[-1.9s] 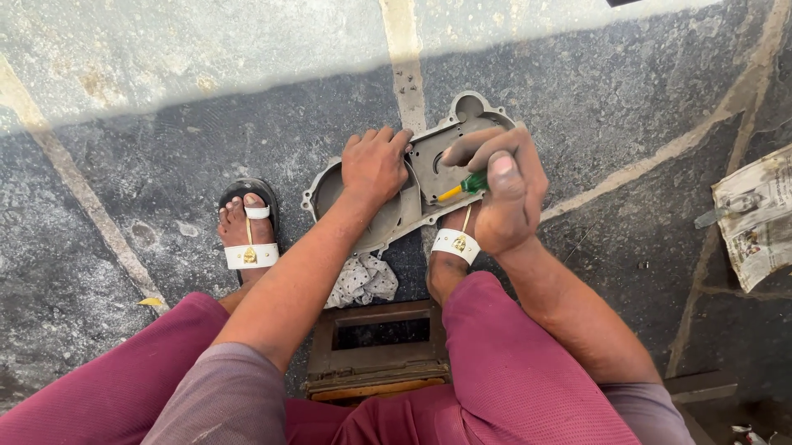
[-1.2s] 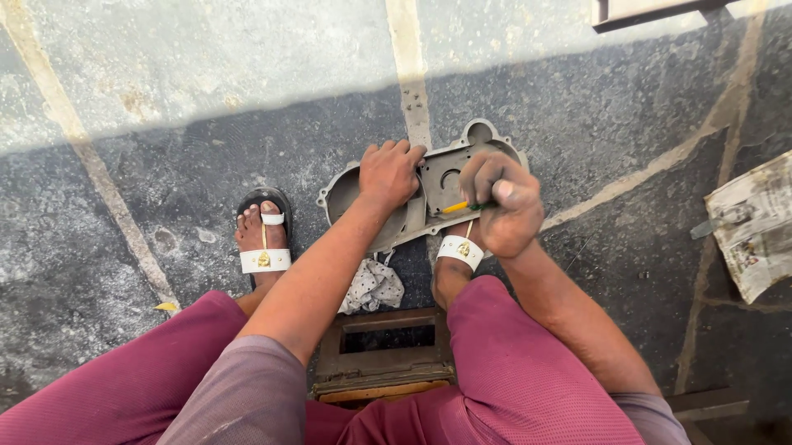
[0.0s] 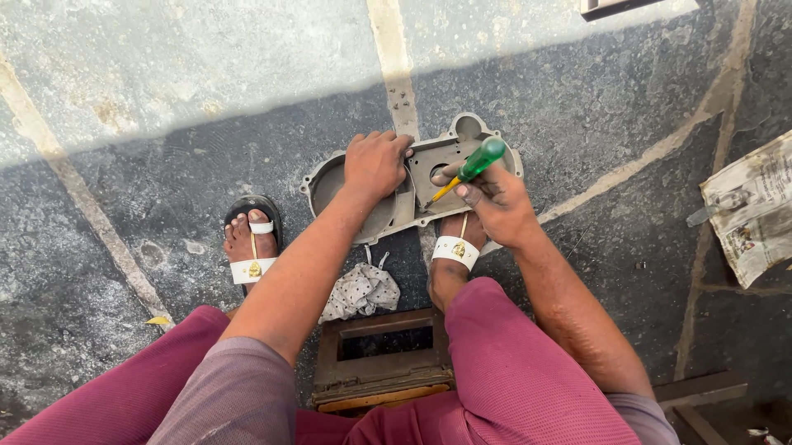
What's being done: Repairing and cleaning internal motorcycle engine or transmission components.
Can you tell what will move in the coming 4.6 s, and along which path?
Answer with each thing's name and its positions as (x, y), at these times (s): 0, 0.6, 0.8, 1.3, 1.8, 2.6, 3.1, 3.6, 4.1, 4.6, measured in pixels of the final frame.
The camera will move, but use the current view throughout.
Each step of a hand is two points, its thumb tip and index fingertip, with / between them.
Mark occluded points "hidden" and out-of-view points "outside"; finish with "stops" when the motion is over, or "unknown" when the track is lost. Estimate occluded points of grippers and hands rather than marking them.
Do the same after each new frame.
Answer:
long green and yellow screwdriver: (465, 174) (472, 172) (475, 180) (605, 183) (620, 200) (567, 211) (538, 223) (533, 224) (530, 226) (542, 228)
flat metal plate with two holes: (431, 167) (431, 167) (431, 167) (431, 167) (431, 167) (431, 167) (431, 167) (462, 169) (475, 167) (292, 81)
tiny dark screw: (427, 204) (426, 201) (422, 202) hidden hidden (406, 96) hidden hidden hidden hidden
left hand: (404, 152)/(408, 147) (404, 157)/(407, 132) (412, 203)/(421, 191) (414, 208)/(417, 197) (424, 206)/(426, 188) (401, 100)/(395, 87) (454, 197)/(451, 169) (462, 171)/(463, 169) (471, 163)/(469, 158) (283, 82)/(287, 80)
right hand: (456, 191)/(451, 167) (462, 188)/(457, 164) (455, 200)/(459, 177) (571, 190)/(584, 170) (595, 205)/(609, 188) (563, 216)/(571, 198) (537, 228)/(544, 217) (531, 231)/(538, 219) (529, 235)/(535, 223) (540, 234)/(548, 224)

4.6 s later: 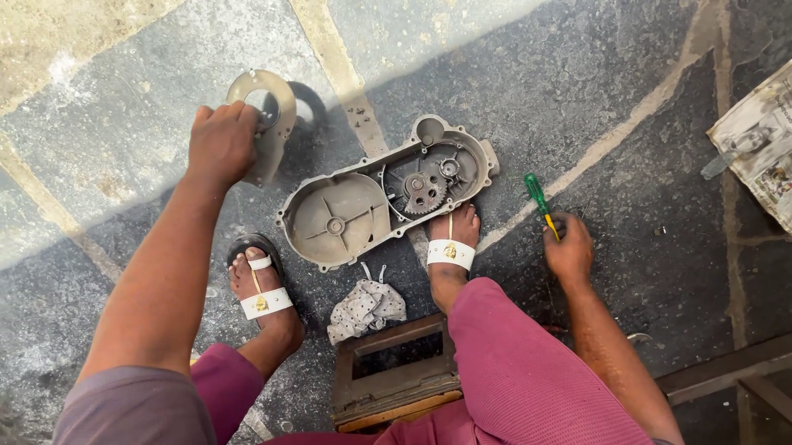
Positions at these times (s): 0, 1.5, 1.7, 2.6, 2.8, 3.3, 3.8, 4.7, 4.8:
grey metal transmission cover: (386, 195) (382, 199) (380, 199) (382, 199) (383, 197) (387, 198) (384, 191) (434, 139) (428, 137)
long green and yellow screwdriver: (549, 221) (541, 227) (538, 227) (536, 224) (538, 224) (539, 225) (542, 226) (562, 241) (562, 241)
flat metal plate with two holes: (265, 124) (251, 133) stops
left hand: (248, 131)/(252, 128) (396, 251)/(403, 224) (397, 251)/(403, 224) (397, 251)/(405, 226) (398, 250)/(406, 225) (428, 237)/(431, 212) (418, 224)/(420, 210) (393, 142)/(402, 156) (388, 140)/(401, 146)
right hand: (548, 228)/(555, 216) (545, 232)/(554, 223) (542, 232)/(551, 223) (541, 232)/(551, 223) (541, 231)/(552, 222) (540, 230)/(550, 221) (538, 230)/(551, 225) (450, 222)/(460, 195) (456, 210)/(463, 193)

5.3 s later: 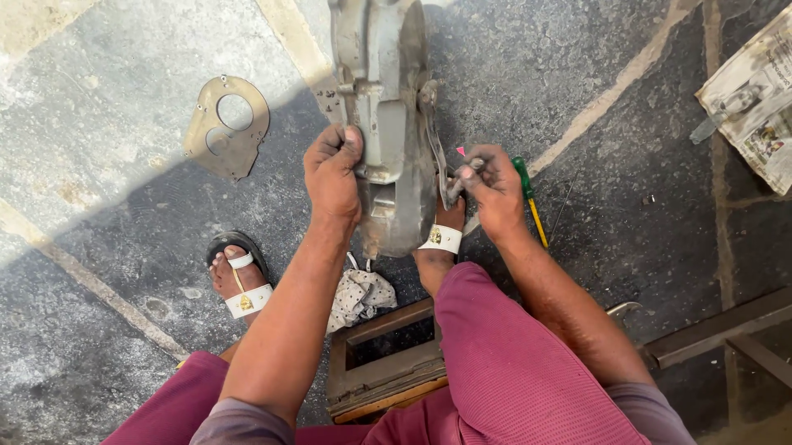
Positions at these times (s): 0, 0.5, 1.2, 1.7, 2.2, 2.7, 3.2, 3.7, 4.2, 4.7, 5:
grey metal transmission cover: (386, 124) (392, 107) (467, 70) (453, 132) (420, 141) (397, 180) (381, 192) (337, 200) (322, 214) (318, 220) (313, 231)
small metal pinion gear with shaft: (376, 161) (376, 161) (376, 161) (376, 161) (376, 161) (376, 161) (376, 161) (376, 161) (376, 161) (193, 229) (220, 230)
left hand: (353, 129)/(365, 135) (350, 118)/(359, 125) (356, 71)/(408, 93) (299, 109)/(374, 87) (334, 211)/(346, 177) (310, 231)/(319, 200) (299, 245)/(308, 214) (284, 198)/(302, 209) (286, 191)/(296, 196) (284, 192)/(282, 172) (299, 221)/(311, 202)
right hand: (463, 171)/(467, 158) (461, 179)/(456, 198) (500, 172)/(505, 193) (554, 166)/(558, 159) (501, 151)/(515, 128) (552, 193)/(560, 180) (515, 105)/(512, 91) (458, 143)/(447, 144) (474, 183)/(461, 172) (470, 216)/(462, 162) (463, 235)/(463, 179)

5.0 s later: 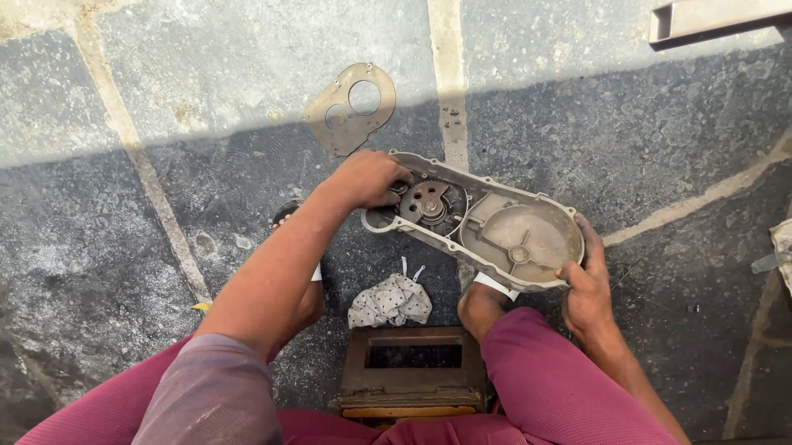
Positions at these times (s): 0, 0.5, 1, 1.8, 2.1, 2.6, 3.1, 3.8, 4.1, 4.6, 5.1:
grey metal transmission cover: (468, 220) (481, 208) (485, 199) (482, 200) (479, 181) (483, 174) (511, 158) stops
small metal pinion gear with shaft: (400, 188) (395, 182) (389, 118) (389, 118) (393, 131) (428, 157) (476, 184) (500, 239) (496, 253) (493, 244) (485, 222)
left hand: (392, 200)/(408, 186) (397, 192)/(406, 172) (402, 136)/(409, 106) (398, 139)/(389, 101) (395, 150)/(393, 114) (427, 168)/(432, 138) (483, 196)/(499, 165) (520, 250)/(533, 221) (526, 260)/(536, 232) (520, 252)/(528, 223) (514, 212)/(521, 209)
right hand: (564, 271)/(576, 217) (574, 249)/(579, 199) (579, 238)/(588, 188) (577, 246)/(569, 221) (581, 195)/(566, 181) (593, 185)/(597, 169) (604, 213)/(617, 195) (563, 239)/(564, 215) (553, 241)/(561, 229) (547, 229)/(553, 216) (537, 248)/(545, 206)

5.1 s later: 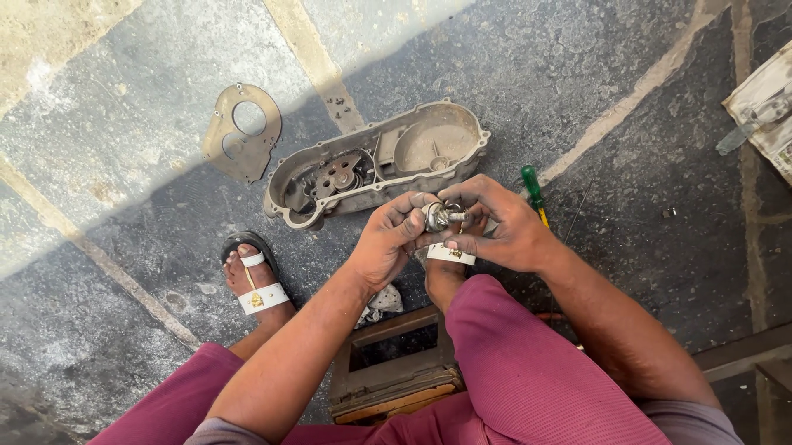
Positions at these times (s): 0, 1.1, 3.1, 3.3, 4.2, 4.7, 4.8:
long green and yellow screwdriver: (541, 213) (541, 213) (541, 213) (683, 324) (606, 372) (580, 389) (580, 389)
small metal pinion gear with shaft: (439, 216) (455, 203) (290, 249) (146, 370) hidden hidden hidden
left hand: (418, 212)/(436, 203) (439, 213)/(441, 193) (205, 251)/(247, 180) (79, 422)/(151, 305) (15, 288)/(42, 231) unknown
right hand: (452, 241)/(444, 198) (450, 225)/(471, 216) unknown

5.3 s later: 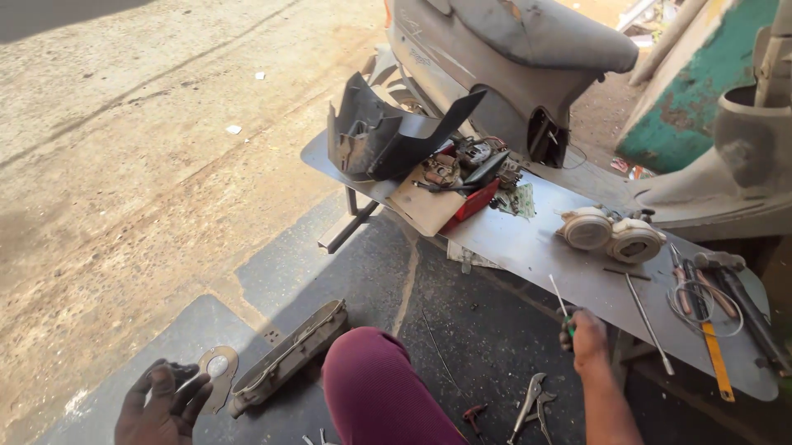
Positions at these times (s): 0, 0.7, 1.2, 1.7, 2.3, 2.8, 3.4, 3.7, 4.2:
small metal pinion gear with shaft: (183, 377) (226, 347) (245, 348) (236, 360) (279, 331) (270, 332) (188, 361) (179, 367) (191, 370)
small green screwdriver with steel shaft: (564, 311) (227, 333) (238, 370) (246, 370) (329, 299) (340, 287) (181, 379) (174, 386) (190, 373)
left hand: (148, 374)/(165, 367) (197, 349)/(210, 337) (242, 357)/(241, 341) (240, 365)/(244, 333) (268, 347)/(273, 324) (266, 342)/(272, 314) (175, 389)/(182, 329) (174, 392)/(176, 329) (202, 388)/(187, 333)
right hand: (569, 314)/(563, 311) (268, 340)/(265, 327) (259, 372)/(258, 329) (277, 378)/(259, 327) (331, 309)/(326, 279) (344, 284)/(337, 269) (265, 366)/(245, 353) (260, 379)/(239, 364) (264, 380)/(243, 360)

